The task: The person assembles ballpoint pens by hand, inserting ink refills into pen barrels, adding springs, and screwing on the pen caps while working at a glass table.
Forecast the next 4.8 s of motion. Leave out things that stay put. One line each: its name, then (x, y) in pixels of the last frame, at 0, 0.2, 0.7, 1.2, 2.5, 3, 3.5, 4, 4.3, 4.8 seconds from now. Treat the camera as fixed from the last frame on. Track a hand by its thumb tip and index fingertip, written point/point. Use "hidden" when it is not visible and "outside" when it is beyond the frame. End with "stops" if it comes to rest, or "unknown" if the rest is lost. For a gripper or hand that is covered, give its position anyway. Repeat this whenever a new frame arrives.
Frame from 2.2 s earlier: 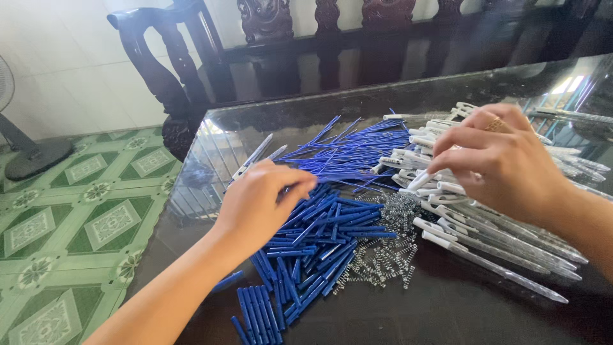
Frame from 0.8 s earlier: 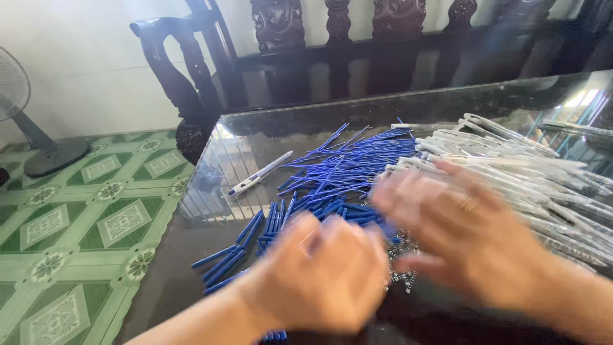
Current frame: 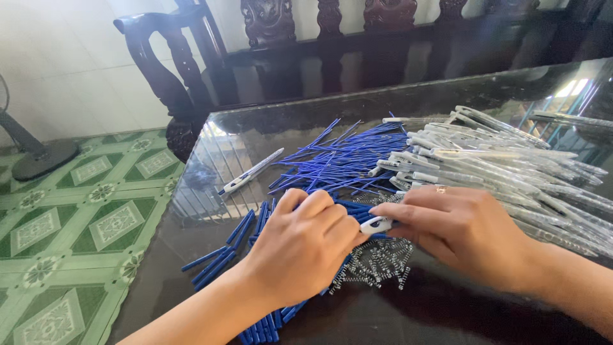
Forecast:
white and clear pen with blue insert: (377, 225) (407, 204) (395, 209) (427, 175) (407, 207) hidden hidden hidden hidden hidden
white and clear pen with blue insert: (252, 172) (252, 172) (252, 172) (252, 172) (252, 172) (266, 160) (238, 158) (270, 181) (340, 232) (351, 208)
left hand: (366, 233)/(340, 240) (350, 212)/(331, 245) (344, 209)/(335, 242) (280, 205)/(260, 221) (359, 194)/(346, 199) (275, 134)/(270, 129) (207, 181)/(216, 166) (375, 209)/(354, 233) (352, 231)/(326, 234) (321, 204)/(304, 232)
right hand: (395, 234)/(377, 211) (405, 214)/(389, 201) (389, 228)/(377, 194) (414, 184)/(408, 177) (405, 215)/(393, 206) (448, 156)/(431, 133) (440, 156)/(436, 122) (387, 236)/(384, 234) (387, 237)/(373, 208) (405, 217)/(374, 189)

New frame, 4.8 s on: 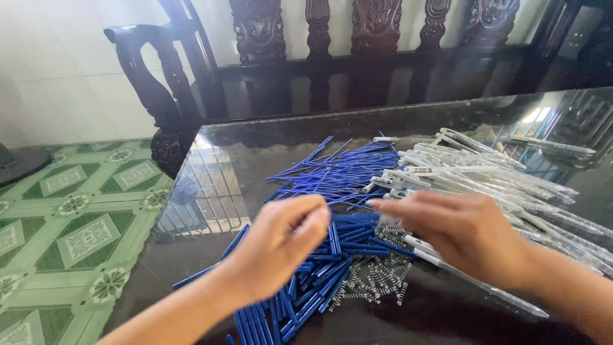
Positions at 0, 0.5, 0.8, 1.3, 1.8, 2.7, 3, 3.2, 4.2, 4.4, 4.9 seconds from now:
white and clear pen with blue insert: (393, 211) (405, 200) (389, 209) (396, 206) (426, 192) (426, 166) (445, 143) hidden hidden hidden hidden
white and clear pen barrel: hidden hidden hidden hidden hidden hidden hidden hidden (447, 136) (429, 142) (399, 188)
left hand: (327, 214)/(310, 242) (333, 218)/(313, 211) (396, 221)/(387, 215) (392, 220)/(397, 223) (323, 183)/(327, 187) (311, 155)/(311, 159) (295, 141)/(299, 137) (286, 141)/(293, 124) (358, 208)/(350, 201) (362, 214)/(357, 197) (363, 224)/(359, 220)
right hand: (405, 228)/(377, 201) (408, 203)/(393, 194) (402, 206)/(386, 201) (416, 192)/(396, 203) (433, 190)/(409, 192) (414, 187)/(405, 170) (442, 161)/(442, 145) (439, 157)/(434, 146) (461, 140)/(448, 131) (449, 154)/(431, 141) (414, 197)/(397, 183)

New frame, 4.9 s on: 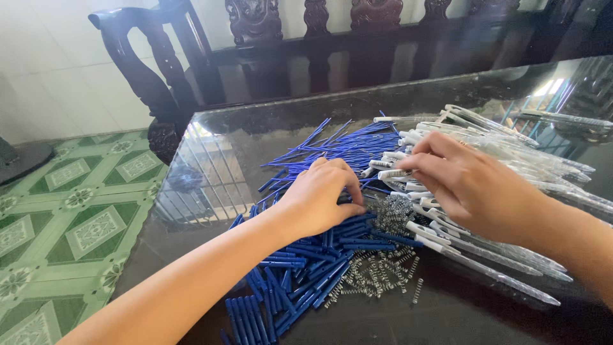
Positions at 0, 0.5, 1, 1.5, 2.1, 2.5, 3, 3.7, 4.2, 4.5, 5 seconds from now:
white and clear pen barrel: (400, 173) (402, 185) (393, 188) (393, 189) (399, 164) (411, 158) (409, 175) (416, 180) (411, 181) (410, 182) (416, 183)
thin blue ink refill: hidden hidden hidden hidden hidden hidden (381, 167) (405, 188) (395, 182) (391, 187) (385, 191)
small metal spring: hidden (366, 173) (374, 190) hidden hidden hidden hidden hidden hidden hidden hidden
left hand: (362, 212)/(358, 208) (366, 191)/(363, 182) (378, 203)/(374, 192) (381, 210)/(379, 189) (373, 162)/(372, 158) (306, 165)/(298, 178) (359, 166)/(355, 182) (341, 198)/(321, 200) (334, 220)/(317, 220) (332, 211)/(322, 217) (342, 198)/(336, 193)
right hand: (417, 183)/(398, 168) (400, 196)/(389, 183) (396, 197)/(384, 180) (397, 195)/(387, 181) (407, 182)/(396, 163) (411, 176)/(391, 149) (388, 201)/(385, 165) (397, 199)/(400, 191) (395, 194)/(405, 199) (398, 191)/(411, 204) (400, 199)/(403, 198)

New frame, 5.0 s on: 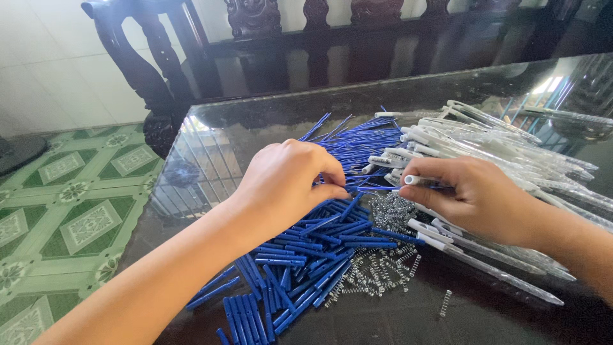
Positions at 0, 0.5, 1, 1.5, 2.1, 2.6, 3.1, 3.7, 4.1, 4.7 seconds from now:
white and clear pen barrel: (420, 180) (421, 183) (420, 171) (423, 153) (424, 151) (423, 154) (396, 190) (399, 179) (403, 188) (250, 109)
thin blue ink refill: (388, 188) (384, 187) (385, 174) (381, 162) (376, 162) (379, 163) hidden hidden hidden hidden
blue plastic pen plunger: (320, 179) (323, 178) (326, 178) (313, 171) (310, 171) (313, 174) (362, 193) (373, 182) hidden hidden
left hand: (344, 195)/(339, 189) (367, 190)/(360, 189) (354, 179)/(360, 179) (340, 168)/(343, 168) (338, 167)/(341, 168) (339, 167)/(342, 172) (393, 210)/(392, 175) (375, 193)/(346, 194) (375, 177)/(347, 204) (233, 120)/(215, 125)
right hand: (403, 196)/(406, 195) (402, 197)/(408, 193) (413, 184)/(398, 170) (425, 165)/(405, 149) (428, 159)/(409, 147) (425, 168)/(407, 149) (402, 203)/(391, 173) (405, 193)/(398, 162) (405, 202)/(398, 174) (453, 155)/(454, 115)

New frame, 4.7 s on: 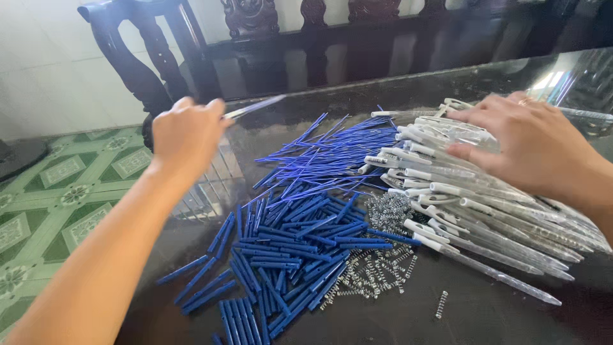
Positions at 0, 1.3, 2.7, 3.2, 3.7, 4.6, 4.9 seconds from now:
white and clear pen barrel: (244, 110) (249, 143) stops
white and clear pen barrel: hidden (405, 164) (400, 184) (406, 165) (402, 171) (407, 159) (411, 165)
left hand: (229, 122)/(211, 127) (362, 183)/(358, 185) (389, 206)/(394, 183) (367, 167)/(375, 161) (373, 175)/(377, 163) (317, 169)/(316, 167) (284, 122)/(288, 145)
right hand: (448, 153)/(449, 113) (422, 173)/(408, 159) (402, 190)/(394, 191) (407, 175)/(409, 171) (404, 183)/(398, 165) (419, 165)/(407, 165) (405, 183)/(404, 161)

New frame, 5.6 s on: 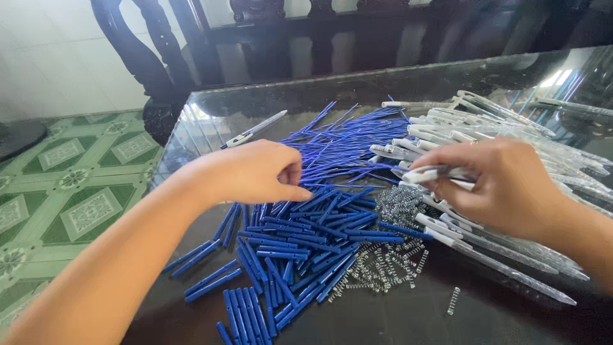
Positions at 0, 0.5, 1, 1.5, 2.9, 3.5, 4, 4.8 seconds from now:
white and clear pen barrel: (428, 173) (424, 179) (427, 184) (431, 188) (442, 159) (462, 145) (461, 143) (420, 170)
thin blue ink refill: (393, 168) (390, 173) (386, 176) (384, 181) (389, 168) (394, 160) (394, 160) hidden
blue plastic pen plunger: hidden hidden hidden hidden (335, 175) (325, 173) (326, 175) (368, 178)
left hand: (310, 196)/(289, 189) (293, 196)/(285, 202) (337, 187)/(332, 189) (351, 183)/(347, 180) (365, 178)/(367, 178) (354, 173)/(357, 180) (353, 175)/(356, 182) (376, 195)/(409, 151)
right hand: (423, 185)/(412, 169) (418, 190)/(409, 174) (422, 193)/(406, 177) (432, 198)/(409, 182) (433, 177)/(423, 155) (450, 158)/(436, 141) (448, 158)/(439, 138) (431, 177)/(427, 157)

